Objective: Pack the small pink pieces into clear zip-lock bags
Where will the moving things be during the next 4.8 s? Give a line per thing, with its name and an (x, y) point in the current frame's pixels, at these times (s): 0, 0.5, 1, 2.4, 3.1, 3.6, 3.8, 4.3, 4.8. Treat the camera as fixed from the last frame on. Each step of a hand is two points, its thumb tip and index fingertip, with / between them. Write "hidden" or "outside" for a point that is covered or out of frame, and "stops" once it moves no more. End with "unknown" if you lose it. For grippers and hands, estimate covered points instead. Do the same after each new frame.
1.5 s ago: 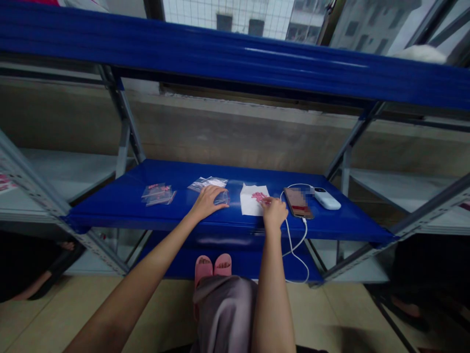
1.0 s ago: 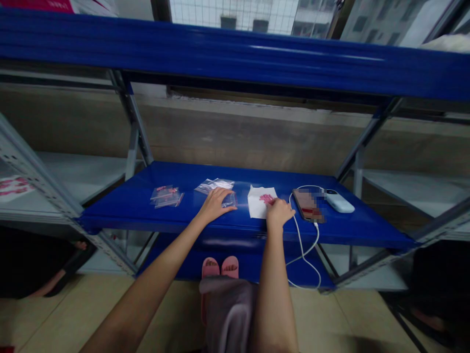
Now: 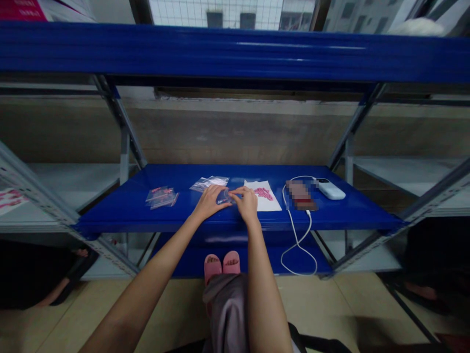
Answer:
right hand: (230, 193)/(229, 194) (277, 201)/(277, 198) (272, 201)/(274, 200) (269, 200)/(269, 197) (266, 197)/(267, 196) (265, 193)/(266, 193) (244, 187)/(243, 188) (230, 189)/(228, 189) (274, 198)/(274, 195)

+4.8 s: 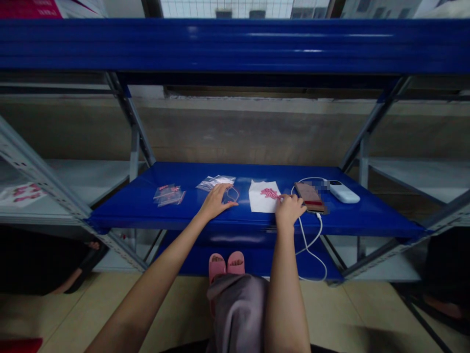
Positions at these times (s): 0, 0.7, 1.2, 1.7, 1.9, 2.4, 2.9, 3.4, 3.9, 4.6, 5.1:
right hand: (282, 199)/(281, 196) (280, 199)/(279, 198) (279, 198)/(278, 197) (240, 188)/(238, 189) (233, 191)/(232, 191) (235, 189)/(235, 191) (235, 190)/(235, 192) (231, 191)/(230, 192) (233, 190)/(231, 193) (282, 199)/(283, 200) (263, 188)/(262, 189)

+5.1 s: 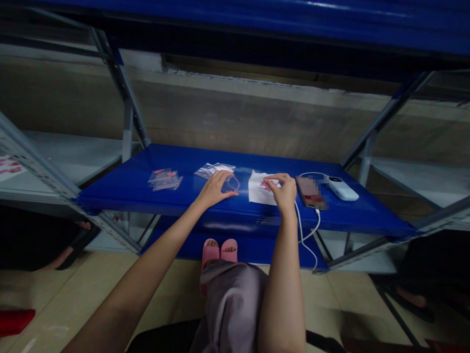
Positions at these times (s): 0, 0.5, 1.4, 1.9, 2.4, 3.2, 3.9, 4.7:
right hand: (265, 180)/(265, 180) (254, 177)/(251, 178) (281, 190)/(281, 189) (234, 180)/(233, 182) (278, 190)/(278, 188) (277, 185)/(277, 185) (248, 177)/(247, 179) (228, 186)/(226, 182)

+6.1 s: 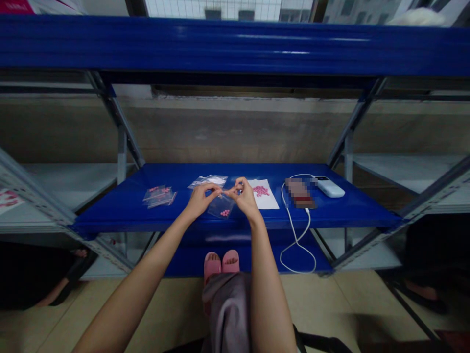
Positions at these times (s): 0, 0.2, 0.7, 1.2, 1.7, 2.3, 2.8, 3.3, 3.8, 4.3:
clear zip-lock bag: (221, 205) (224, 205) (216, 207) (211, 205) (211, 203) (208, 204) (215, 202) (216, 205) (218, 211) (220, 212)
left hand: (222, 190)/(222, 195) (220, 192)/(222, 198) (216, 193)/(215, 198) (209, 190)/(208, 194) (214, 192)/(214, 192) (213, 188)/(213, 191) (216, 191)/(217, 195) (219, 192)/(219, 197) (219, 197)/(220, 207) (220, 200)/(223, 209)
right hand: (225, 191)/(234, 186) (226, 192)/(231, 187) (220, 194)/(220, 196) (218, 193)/(218, 196) (218, 193)/(217, 196) (218, 189)/(218, 195) (220, 192)/(221, 193) (220, 192)/(222, 194) (221, 197)/(221, 202) (219, 200)/(220, 206)

